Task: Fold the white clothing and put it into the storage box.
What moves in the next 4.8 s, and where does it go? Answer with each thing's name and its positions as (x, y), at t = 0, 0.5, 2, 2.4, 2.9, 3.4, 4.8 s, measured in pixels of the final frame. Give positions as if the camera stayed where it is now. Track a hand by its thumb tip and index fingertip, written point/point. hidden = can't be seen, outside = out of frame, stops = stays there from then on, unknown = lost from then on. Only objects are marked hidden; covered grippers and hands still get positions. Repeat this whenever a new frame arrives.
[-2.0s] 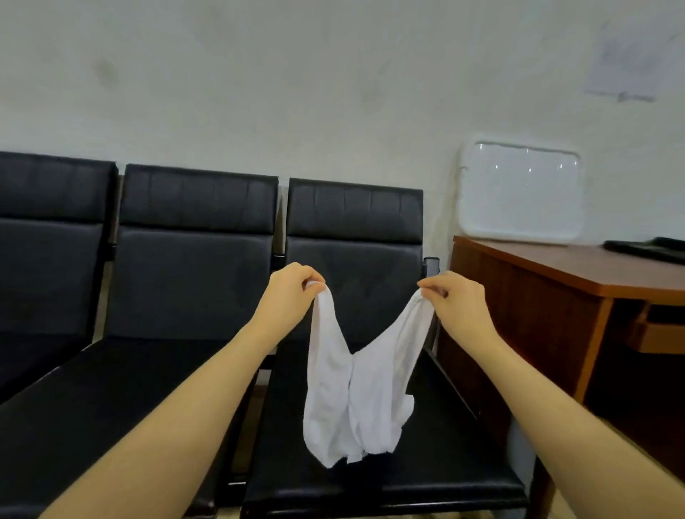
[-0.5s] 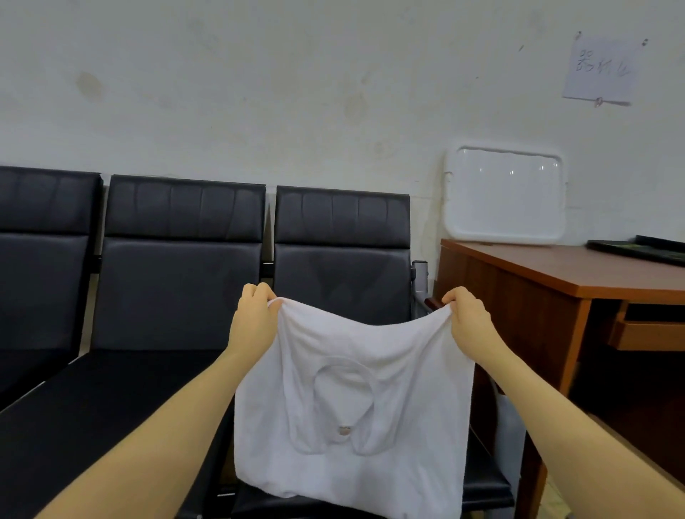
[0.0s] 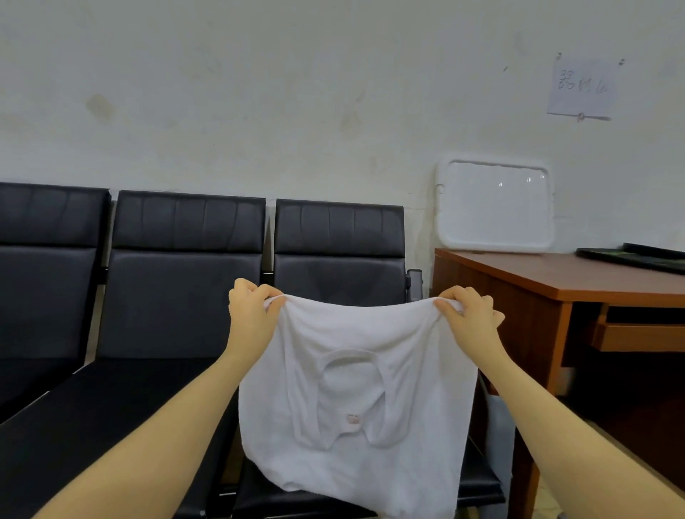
white tank top: (359, 398) (384, 396) (348, 498) (351, 470) (352, 421) (354, 449) (348, 444)
left hand: (280, 295)/(281, 298) (296, 249)/(297, 249) (296, 422)/(298, 422) (300, 389)/(302, 391) (310, 333)/(312, 335) (305, 368)/(301, 374) (309, 443)/(297, 422)
right hand: (442, 295)/(437, 298) (469, 249)/(466, 248) (402, 419)/(398, 422) (398, 385)/(392, 386) (396, 340)/(393, 341) (413, 376)/(407, 377) (387, 440)/(388, 426)

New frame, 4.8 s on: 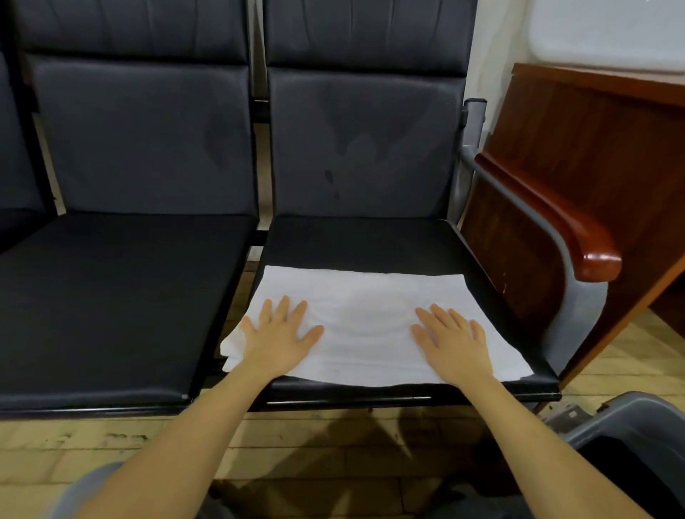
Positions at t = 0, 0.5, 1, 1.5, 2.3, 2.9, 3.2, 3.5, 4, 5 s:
white tank top: (367, 326) (371, 328) (373, 329) (370, 328) (367, 334) (375, 336) (377, 336) (369, 339) (392, 347) (402, 352)
left hand: (317, 324)/(303, 297) (294, 354)/(297, 342) (295, 331)/(299, 331) (291, 323)/(293, 323) (296, 346)/(301, 353) (276, 305)/(261, 282) (277, 300)/(275, 276) (285, 279)/(287, 251) (389, 281)/(399, 258) (386, 297)/(390, 288)
right hand: (418, 325)/(419, 307) (432, 366)/(437, 356) (446, 351)/(438, 349) (450, 330)/(441, 328) (428, 349)/(428, 355) (374, 328)/(376, 305) (367, 330)/(370, 305) (332, 331)/(337, 306) (425, 328)/(419, 314) (423, 294)/(422, 284)

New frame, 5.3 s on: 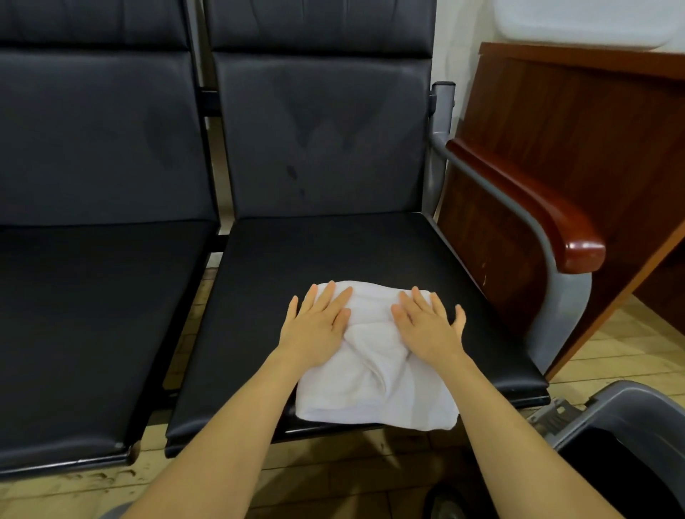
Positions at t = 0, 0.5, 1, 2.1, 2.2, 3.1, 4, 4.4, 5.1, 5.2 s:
white tank top: (375, 358) (369, 359) (381, 365) (339, 317) (339, 318) (340, 322) (339, 320) (340, 322) (416, 328) (465, 331)
left hand: (345, 309)/(349, 284) (338, 352)/(339, 319) (368, 383)/(363, 331) (337, 345)/(339, 336) (335, 347)/(336, 336) (316, 340)/(315, 340) (291, 299)/(282, 273) (299, 295)/(305, 274) (354, 245)/(352, 206) (384, 236)/(383, 191)
right hand: (397, 305)/(400, 292) (371, 322)/(359, 325) (442, 315)/(439, 343) (405, 332)/(398, 326) (408, 325)/(401, 317) (411, 310)/(403, 308) (382, 296)/(385, 282) (373, 297)/(369, 275) (460, 262)/(445, 230) (503, 256)/(487, 218)

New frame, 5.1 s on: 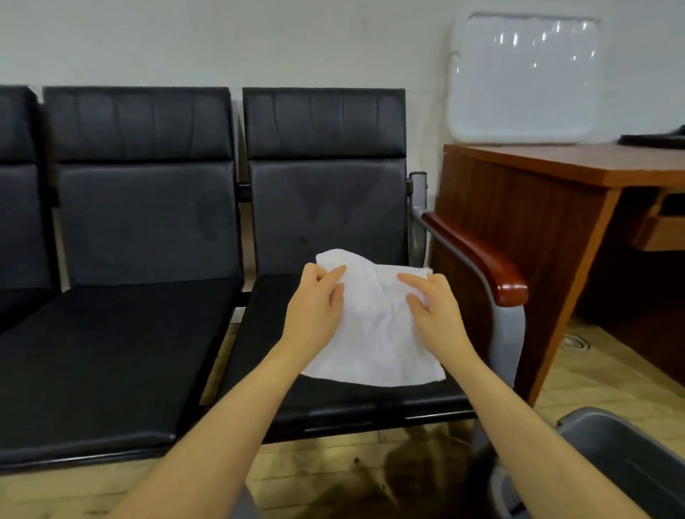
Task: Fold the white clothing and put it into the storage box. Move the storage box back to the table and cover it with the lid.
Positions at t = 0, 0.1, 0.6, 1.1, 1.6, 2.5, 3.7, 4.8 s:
white tank top: (372, 324) (394, 320) (508, 329) (683, 477) outside outside outside outside
gray plastic storage box: (605, 471) (605, 471) (605, 471) (605, 471) (605, 471) (605, 471) (605, 471) outside
left hand: (339, 281)/(338, 258) (355, 274)/(355, 249) (471, 276)/(485, 258) (634, 401)/(651, 388) outside outside (555, 486)/(560, 457) (583, 462)/(554, 422)
right hand: (409, 291)/(399, 272) (430, 285)/(420, 263) (557, 316)/(553, 280) outside outside outside outside (620, 495)/(614, 478)

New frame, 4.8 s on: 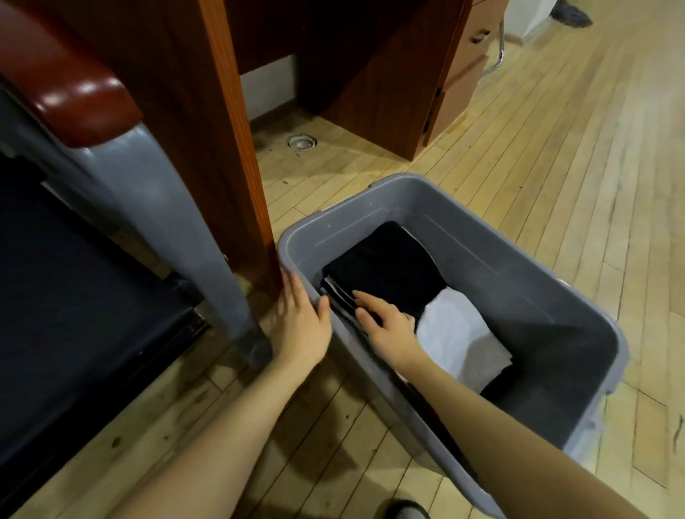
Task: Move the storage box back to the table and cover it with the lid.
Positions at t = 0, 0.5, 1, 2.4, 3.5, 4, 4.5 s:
white tank top: (460, 342) (452, 334) (437, 334) (490, 347) hidden outside outside
gray plastic storage box: (455, 337) (443, 320) (422, 316) (444, 332) outside outside outside
left hand: (326, 294)/(292, 267) (354, 261)/(306, 228) (350, 238)/(316, 210) (415, 108)/(386, 80) unknown
right hand: (360, 305)/(353, 287) (466, 253)/(486, 225) (483, 259)/(511, 226) outside unknown

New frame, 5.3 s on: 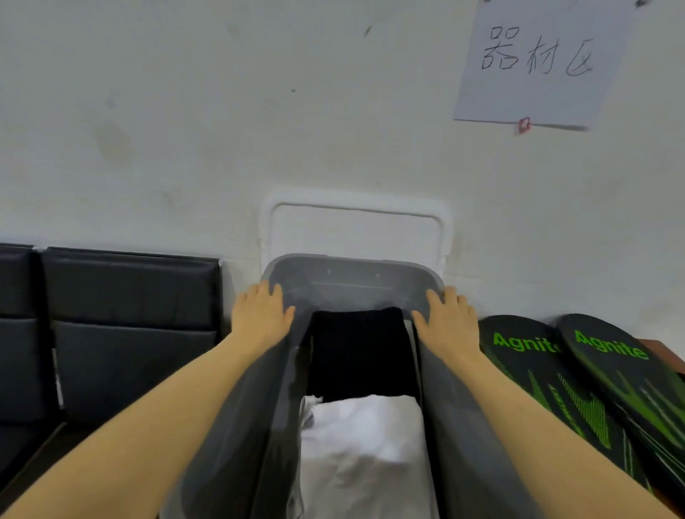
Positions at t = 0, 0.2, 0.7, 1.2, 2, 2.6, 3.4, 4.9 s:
gray plastic storage box: (351, 401) (365, 361) stops
white plastic box lid: (355, 233) (355, 233) (362, 253) (368, 263) (370, 205) (396, 217) (353, 307) (343, 333)
left hand: (292, 302)/(275, 282) (308, 256)/(299, 240) (320, 214)/(317, 189) (323, 223)/(325, 199) (324, 122)/(326, 86) (370, 41)/outside (231, 200)/(222, 179) (272, 487)/(279, 441)
right hand: (417, 311)/(433, 292) (379, 262)/(388, 242) (359, 224)/(370, 193) (356, 221)/(366, 205) (369, 126)/(379, 105) (442, 59)/(460, 2) (288, 245)/(296, 207) (346, 499)/(351, 458)

